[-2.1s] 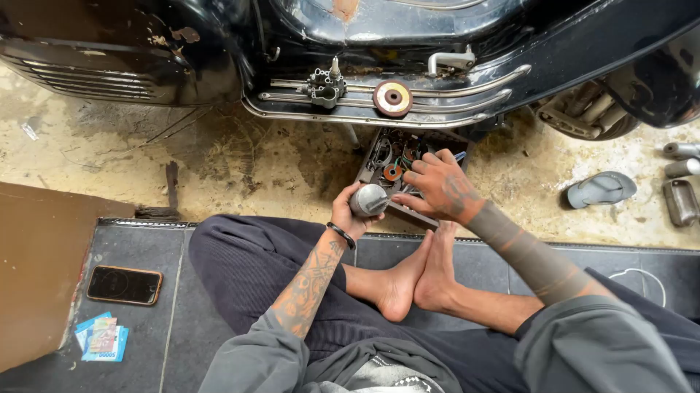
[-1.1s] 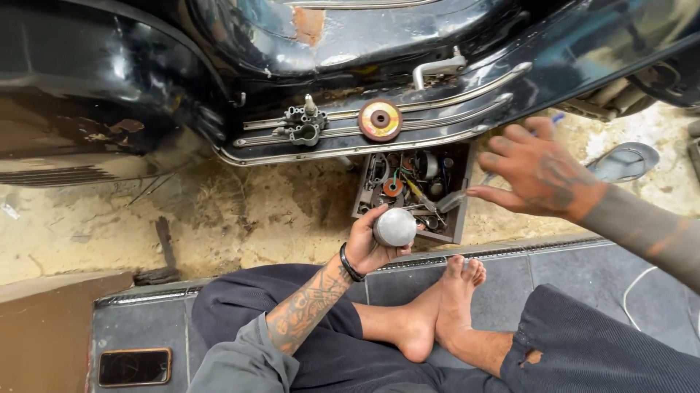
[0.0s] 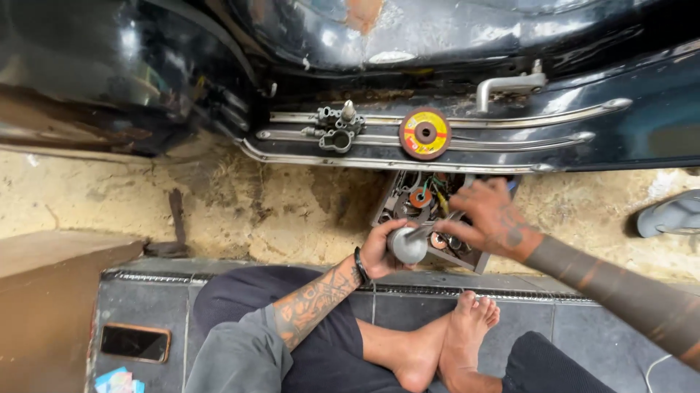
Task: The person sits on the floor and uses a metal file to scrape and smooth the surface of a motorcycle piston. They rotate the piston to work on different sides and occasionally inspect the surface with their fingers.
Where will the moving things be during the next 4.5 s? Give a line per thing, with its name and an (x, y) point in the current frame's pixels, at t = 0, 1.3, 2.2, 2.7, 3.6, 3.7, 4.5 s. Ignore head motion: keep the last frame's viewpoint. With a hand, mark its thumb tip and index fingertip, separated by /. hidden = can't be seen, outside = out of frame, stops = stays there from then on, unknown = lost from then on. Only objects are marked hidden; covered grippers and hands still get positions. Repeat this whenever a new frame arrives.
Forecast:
gray metal piston: (406, 245) (416, 207) (421, 217) (429, 228) (440, 248) (441, 251) (444, 255)
small wire brush with blue-tipped handle: (457, 212) (467, 185) (479, 209) (512, 203) (510, 228) (520, 230) (504, 245)
left hand: (406, 219)/(416, 228) (404, 184)/(422, 190) (412, 192)/(430, 197) (421, 204)/(438, 211) (434, 228)/(453, 231) (435, 229)/(459, 235) (439, 233)/(459, 238)
right hand: (436, 230)/(455, 219) (441, 190)/(462, 186) (454, 226)/(475, 212) (485, 218)/(508, 208) (486, 240)/(518, 238) (492, 247)/(527, 243) (468, 268)/(499, 251)

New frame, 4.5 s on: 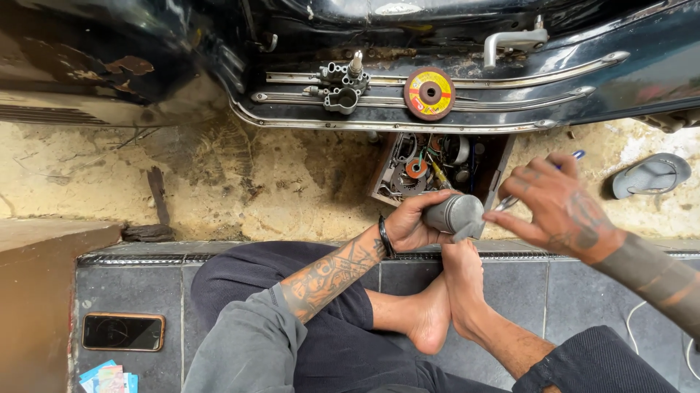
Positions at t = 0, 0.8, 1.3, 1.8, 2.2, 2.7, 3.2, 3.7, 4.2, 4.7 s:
gray metal piston: (454, 215) (451, 213) (444, 205) (443, 210) (441, 207) (443, 206) (442, 204) stops
small wire brush with blue-tipped handle: (518, 195) (522, 176) (499, 181) (501, 183) (511, 173) (493, 189) (504, 173) (501, 181) (496, 184) (500, 167)
left hand: (448, 192)/(467, 197) (444, 190)/(460, 199) (437, 184)/(457, 192) (436, 190)/(452, 195) (436, 188)/(452, 193) (437, 187)/(453, 191) (434, 185)/(449, 193) (434, 185)/(453, 192) (432, 187)/(451, 196) (433, 183)/(445, 193)
right hand: (485, 222)/(512, 204) (499, 190)/(522, 182) (478, 199)/(492, 188) (481, 204)/(493, 193) (489, 189)/(503, 180) (470, 210)/(486, 196) (485, 189)/(499, 180) (479, 198)/(499, 186) (475, 205)/(491, 191) (474, 185)/(496, 174)

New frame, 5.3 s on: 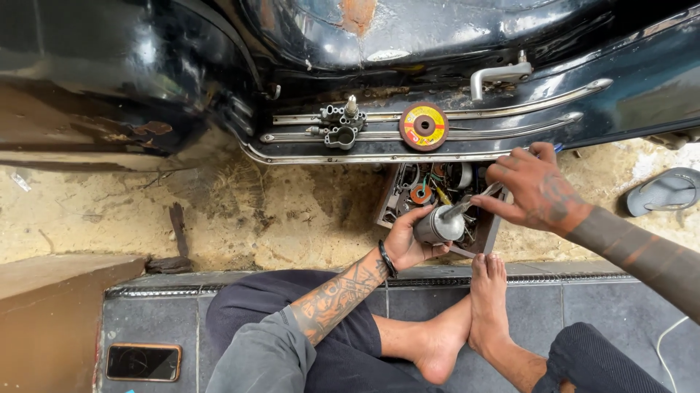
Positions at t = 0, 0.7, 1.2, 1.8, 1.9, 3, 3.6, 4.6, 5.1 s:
gray metal piston: (440, 226) (440, 203) (443, 215) (446, 220) (445, 218) (440, 216) (439, 211) (430, 211) (440, 213)
small wire brush with blue-tipped handle: (498, 186) (498, 187) (503, 178) (499, 189) (507, 177) (490, 200) (501, 186) (525, 170) (504, 209)
left hand: (433, 205)/(448, 219) (428, 203)/(452, 202) (434, 215)/(462, 210) (438, 227)/(463, 212) (439, 228)/(465, 217) (433, 211)/(457, 202) (432, 215)/(454, 191) (416, 218)/(451, 187) (431, 228)/(446, 194)
right hand: (475, 200)/(496, 186) (472, 211)/(496, 189) (481, 195)/(504, 181) (479, 207)/(497, 190) (486, 193)/(508, 180) (470, 220)/(492, 205) (482, 204)/(505, 188) (506, 172)/(519, 179) (488, 217)/(499, 219)

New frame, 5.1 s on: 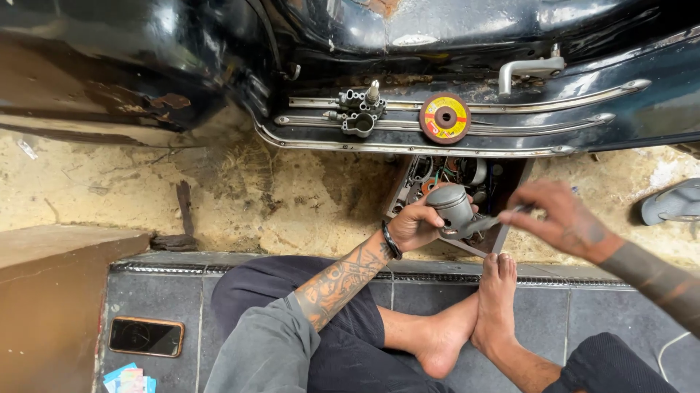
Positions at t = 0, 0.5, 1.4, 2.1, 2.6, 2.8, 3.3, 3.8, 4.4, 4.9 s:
gray metal piston: (452, 210) (457, 220) (469, 236) (464, 236) (460, 228) (462, 227) (458, 217) stops
small wire brush with blue-tipped handle: (518, 211) (527, 206) (540, 193) (530, 191) (524, 207) (531, 200) (527, 194) (505, 209) (518, 190) (510, 198)
left hand: (442, 225)/(460, 191) (441, 231)/(470, 201) (452, 246)/(483, 216) (448, 245)/(479, 214) (443, 235)/(479, 209) (445, 235)/(480, 207) (446, 220)/(464, 198) (448, 214)/(462, 204) (454, 214)/(465, 204) (455, 214)/(465, 201)
right hand: (502, 217)/(512, 220) (506, 211)/(516, 214) (522, 199)/(540, 205) (508, 202)/(525, 197) (507, 212)/(518, 218) (513, 210)/(527, 209) (507, 210)/(521, 204) (481, 234)/(504, 211) (492, 216)/(515, 189) (484, 227)/(504, 203)

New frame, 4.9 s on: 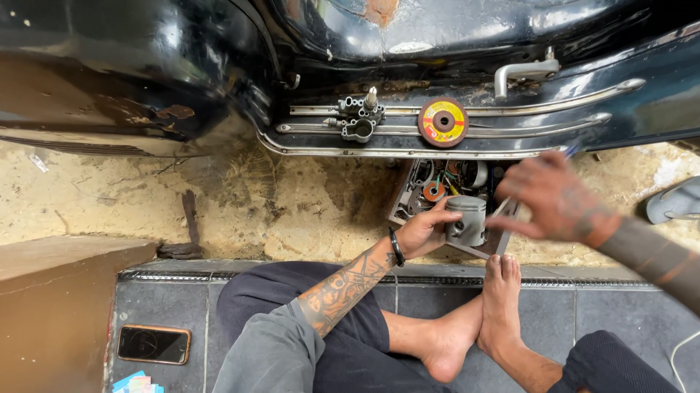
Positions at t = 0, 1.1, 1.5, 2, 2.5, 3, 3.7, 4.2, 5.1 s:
gray metal piston: (466, 221) (465, 218) (461, 209) (461, 200) (456, 198) (451, 211) (446, 212) (444, 210) (447, 278)
small wire brush with blue-tipped handle: (512, 198) (526, 178) (504, 199) (512, 183) (511, 195) (530, 114) (479, 49) (501, 48) outside
left hand: (458, 215)/(468, 202) (457, 211)/(463, 200) (452, 202)/(460, 192) (453, 200)/(460, 188) (448, 195)/(453, 185) (445, 209)/(450, 200) (441, 209)/(443, 202) (437, 206)/(444, 197) (446, 287)/(447, 251)
right hand: (487, 227)/(506, 202) (497, 210)/(521, 185) (477, 224)/(495, 198) (484, 205)/(512, 180) (488, 217)/(508, 200) (518, 120)/(514, 137) (466, 51)/(466, 61) (488, 50)/(481, 57) (519, 316)/(525, 282)

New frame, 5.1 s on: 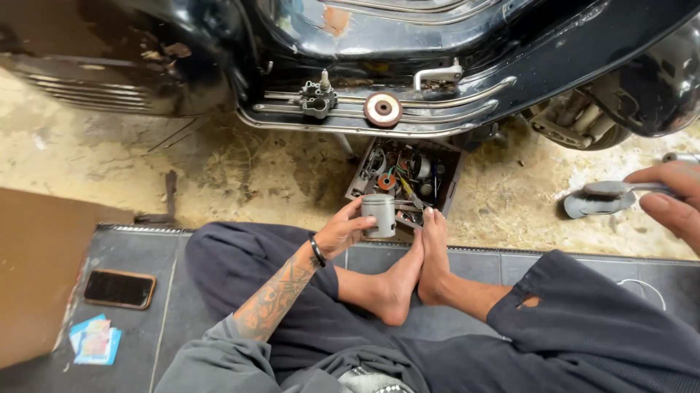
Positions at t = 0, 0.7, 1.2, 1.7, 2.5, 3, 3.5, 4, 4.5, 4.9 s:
gray metal piston: (378, 216) (389, 253) (383, 253) (388, 222) (377, 209) (380, 204) (373, 211) (371, 210) stops
small wire brush with blue-tipped handle: (662, 190) (515, 250) (459, 225) (430, 214) (412, 196) (423, 193) (410, 206) (424, 204) (419, 205) (410, 206)
left hand: (376, 220)/(380, 197) (379, 257)/(392, 212) (377, 256)/(380, 221) (391, 222)/(380, 197) (389, 212)/(374, 198) (382, 204)/(383, 190) (373, 207)/(380, 195) (372, 198)/(378, 195) (367, 192)/(373, 201) (363, 192)/(372, 196)
right hand: (420, 221)/(434, 210) (501, 240)/(484, 259) (441, 225)/(445, 234) (419, 208)/(418, 219) (401, 196)/(404, 203) (409, 193)/(412, 199) (396, 204)/(401, 212) (408, 202)/(413, 207) (401, 202)/(406, 207) (393, 205)/(399, 209)

